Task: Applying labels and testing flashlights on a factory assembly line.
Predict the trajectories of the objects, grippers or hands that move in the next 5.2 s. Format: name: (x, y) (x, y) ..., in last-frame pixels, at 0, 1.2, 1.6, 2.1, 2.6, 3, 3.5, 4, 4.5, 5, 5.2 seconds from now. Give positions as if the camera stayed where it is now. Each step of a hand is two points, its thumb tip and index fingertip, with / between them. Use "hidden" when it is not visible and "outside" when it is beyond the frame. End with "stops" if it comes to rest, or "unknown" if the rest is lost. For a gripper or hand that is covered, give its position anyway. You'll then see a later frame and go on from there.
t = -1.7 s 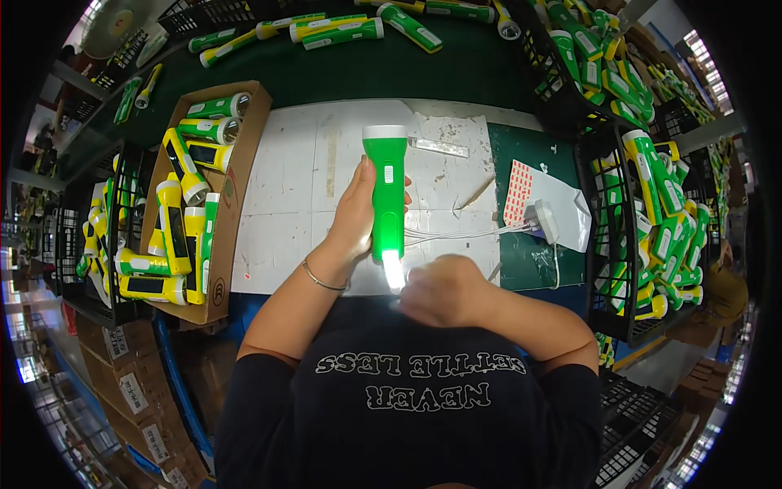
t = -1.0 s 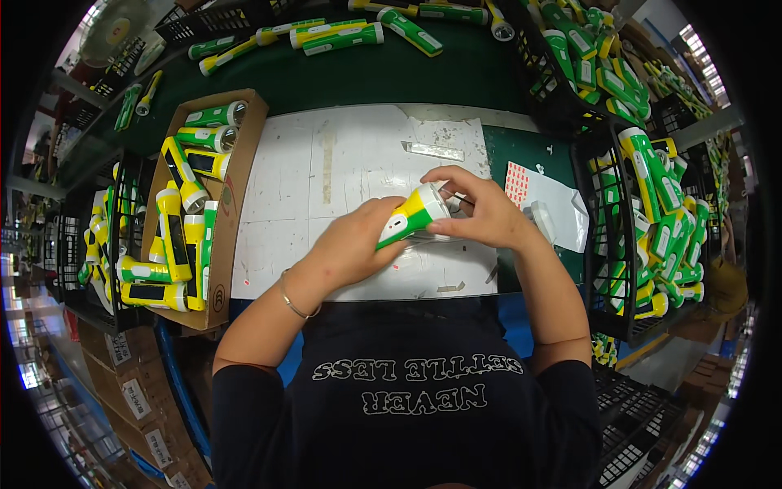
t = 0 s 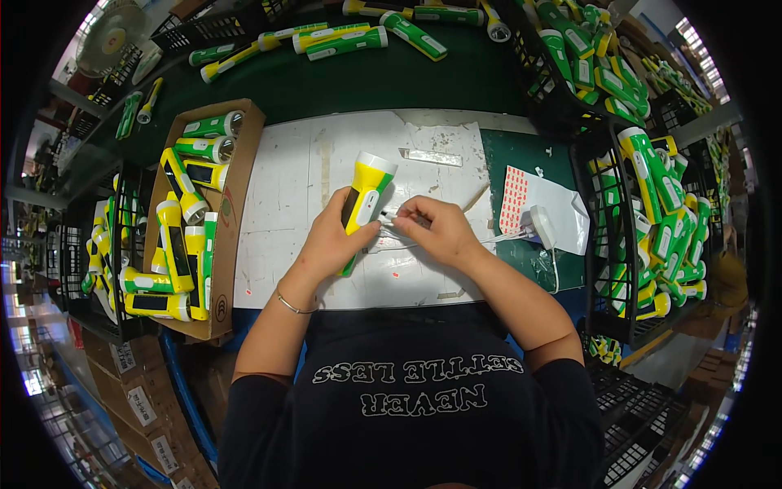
green and yellow flashlight: (363, 208) (346, 177) (555, 45) outside stops
green and yellow flashlight: (414, 35) (414, 35) (414, 35) (414, 35) (438, 49) (405, 176) (388, 204) (396, 208) (390, 206) (397, 225) (396, 223)
white multi-head charging cable: (403, 235) (409, 233) (426, 244) stops
left hand: (378, 228)/(361, 196) (368, 184)/(353, 163) (357, 171)/(368, 138) (334, 166)/(347, 144) (366, 153)/(376, 140) (388, 146)/(416, 160) (376, 167)/(405, 189) (398, 179)/(404, 182) (383, 174)/(396, 171) (398, 242)/(395, 200) (349, 253)/(353, 221)
right hand: (398, 225)/(403, 219) (410, 227)/(423, 203) (557, 79)/(554, 94) (522, 15)/(537, 10) (441, 69)/(456, 86) (429, 229)/(445, 205) (437, 241)/(445, 231) (417, 243)/(424, 239) (388, 255)/(423, 253) (433, 228)/(428, 180) (445, 242)/(437, 182)

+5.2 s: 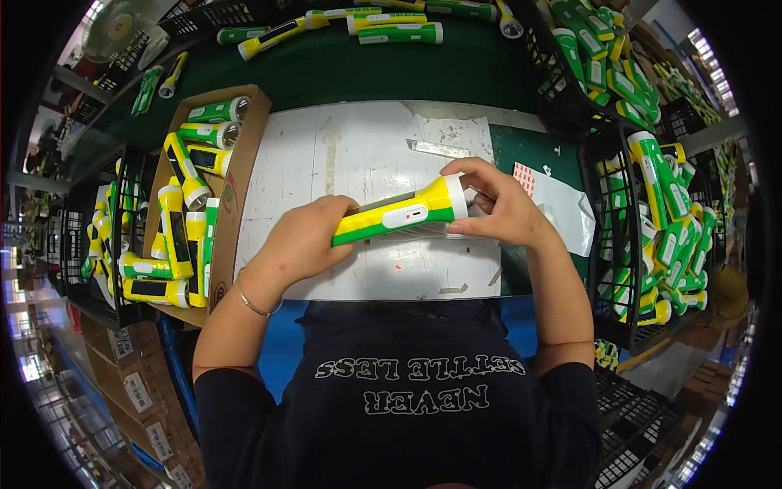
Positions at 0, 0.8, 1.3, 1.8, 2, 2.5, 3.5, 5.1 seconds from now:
green and yellow flashlight: (398, 214) (375, 196) (387, 189) (406, 153) (597, 36) (581, 25) (581, 25) hidden
green and yellow flashlight: (401, 34) (401, 34) (401, 34) (401, 34) (401, 34) (401, 34) (411, 188) (387, 196)
white multi-head charging cable: (428, 235) (415, 228) (421, 229) (458, 233) stops
left hand: (349, 243)/(355, 211) (388, 219)/(369, 177) (394, 209)/(377, 163) (378, 162)/(379, 130) (349, 162)/(357, 130) (366, 153)/(366, 132) (412, 177)/(432, 184) (382, 166)/(396, 166)
right hand: (449, 235)/(442, 174) (405, 208)/(413, 207) (406, 200)/(414, 208) (423, 211)/(436, 191) (586, 59)/(586, 79) (519, 7)/outside (414, 150)/(418, 103) (395, 263)/(421, 261)

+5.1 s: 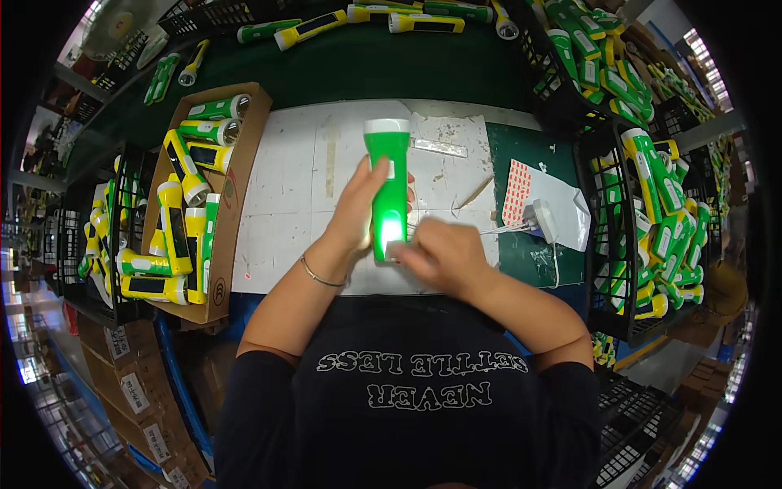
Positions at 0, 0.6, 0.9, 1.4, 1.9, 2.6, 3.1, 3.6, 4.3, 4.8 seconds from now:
green and yellow flashlight: (389, 191) (397, 214) (390, 211) (359, 202) (391, 191) (394, 159) (642, 83) hidden hidden hidden
green and yellow flashlight: (426, 23) (426, 23) (426, 23) (426, 23) (426, 23) (426, 23) (426, 23) (457, 16) (414, 121) (410, 184)
white multi-head charging cable: (481, 233) (481, 233) (481, 233) (392, 226) (421, 228) (438, 233) stops
left hand: (383, 162)/(397, 164) (394, 232)/(396, 193) (337, 241)/(341, 213) (372, 220)/(355, 181) (396, 214)/(380, 169) (404, 174)/(394, 135) (375, 166)/(384, 137) (370, 152)/(377, 136) (369, 109)/(412, 115) (392, 161)/(417, 165)
right hand: (396, 257)/(421, 255) (429, 228)/(425, 173) (441, 230)/(434, 177) (387, 222)/(393, 207) (408, 208)/(415, 212) (401, 226)/(409, 188) (621, 57)/(625, 79) (471, 39)/(480, 28) (414, 120)/(415, 135) (651, 408)/(638, 404)

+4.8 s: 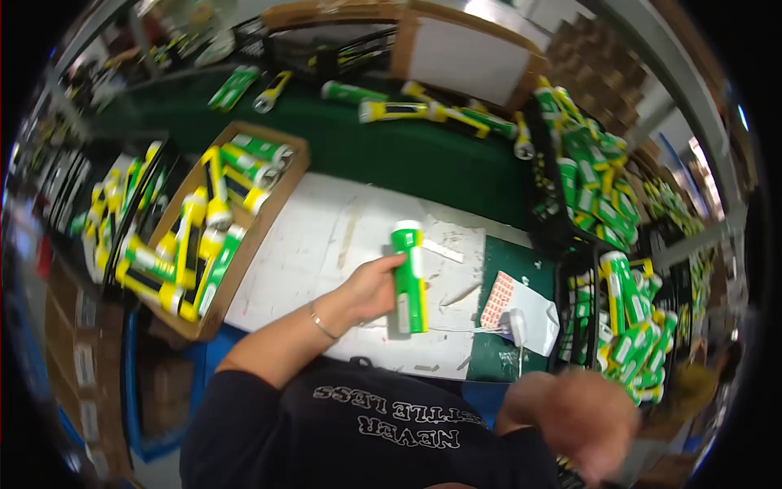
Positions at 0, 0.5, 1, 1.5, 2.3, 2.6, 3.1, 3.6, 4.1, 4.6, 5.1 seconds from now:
green and yellow flashlight: (409, 276) (392, 280) (390, 280) (382, 275) (392, 299) (387, 296) (361, 276) (384, 278) (392, 274) (376, 246) (588, 159)
white multi-head charging cable: (442, 330) (442, 330) (442, 330) (442, 330) (442, 330) (442, 330) (379, 308) (408, 313) (407, 315) (429, 316) (429, 316)
left hand: (396, 252)/(416, 260) (397, 251)/(414, 260) (392, 254)/(404, 265) (378, 250)/(396, 257) (388, 313)/(395, 281) (340, 309)/(348, 285) (368, 298)/(362, 262) (389, 308)/(381, 264) (388, 295)/(388, 255) (398, 278)/(386, 237) (399, 281)/(401, 233)
right hand: (590, 462)/(579, 460) outside (431, 316)/(430, 315) (385, 370)/(398, 368) (420, 311)/(423, 268) (426, 317)/(432, 273) (377, 309)/(387, 297) (409, 291)/(406, 288) (406, 292)/(404, 292) (390, 317)/(404, 288) (579, 162)/(585, 187)

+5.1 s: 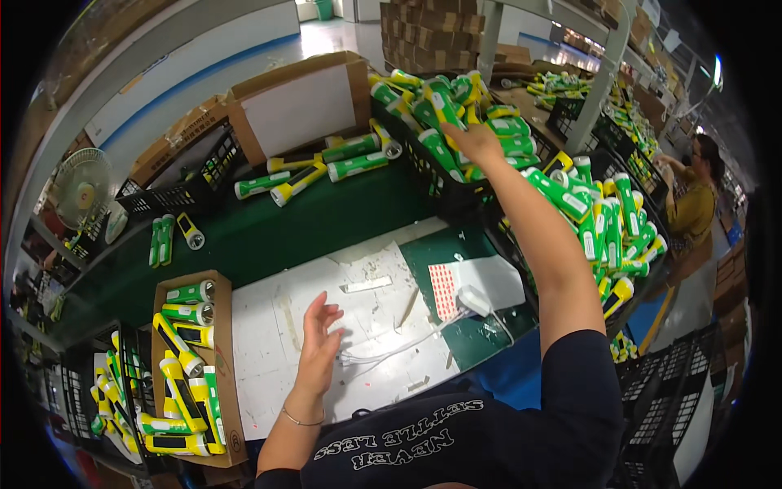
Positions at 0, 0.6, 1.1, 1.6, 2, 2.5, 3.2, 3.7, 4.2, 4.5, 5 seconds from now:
green and yellow flashlight: (358, 165) (358, 165) (342, 196) (353, 332) (350, 339) (336, 339) (324, 338) (348, 347) (343, 355) (316, 344) (339, 336)
white multi-head charging cable: (389, 353) (389, 353) (389, 353) (389, 353) (389, 353) (389, 353) (389, 353) (389, 353) (389, 353) (353, 362) (377, 352)
left hand: (336, 336)/(321, 295) (322, 314)/(315, 293) (304, 298)/(314, 286) (333, 311)/(356, 310) (331, 311)/(358, 314) (324, 314)/(341, 314) (312, 320)/(328, 314) (357, 360)/(344, 332) (340, 383)/(329, 358) (330, 360)/(317, 339) (354, 358)/(338, 334)
right hand: (440, 128)/(464, 142) (380, 122)/(378, 114) (351, 207)/(338, 190) (534, 342)/(532, 327) unknown

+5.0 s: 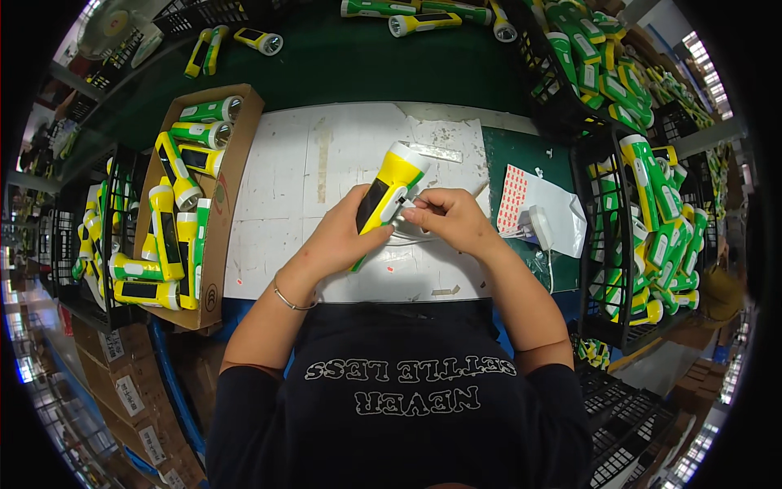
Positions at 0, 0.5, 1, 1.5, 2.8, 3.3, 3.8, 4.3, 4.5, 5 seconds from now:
green and yellow flashlight: (384, 199) (394, 202) (366, 165) (631, 67) hidden hidden hidden hidden hidden hidden
green and yellow flashlight: (425, 22) (425, 22) (425, 22) (425, 22) (412, 92) (383, 193) (383, 200) (366, 195) (379, 201) (392, 225)
left hand: (390, 233)/(380, 197) (390, 230)/(381, 185) (387, 189)/(379, 155) (359, 176)/(380, 146) (347, 121)/(372, 118) (365, 159)/(400, 181) (374, 168)/(394, 179) (355, 167)/(374, 167) (367, 177)/(378, 168) (392, 244)/(396, 205)
right hand: (406, 215)/(415, 221) (411, 214)/(424, 227) (395, 240)/(406, 213) (621, 70)/(616, 95) (419, 56)/(417, 56) (433, 192)/(427, 181) (429, 220)/(430, 217) (394, 296)/(408, 292) (382, 240)/(412, 232) (430, 232)/(421, 183)

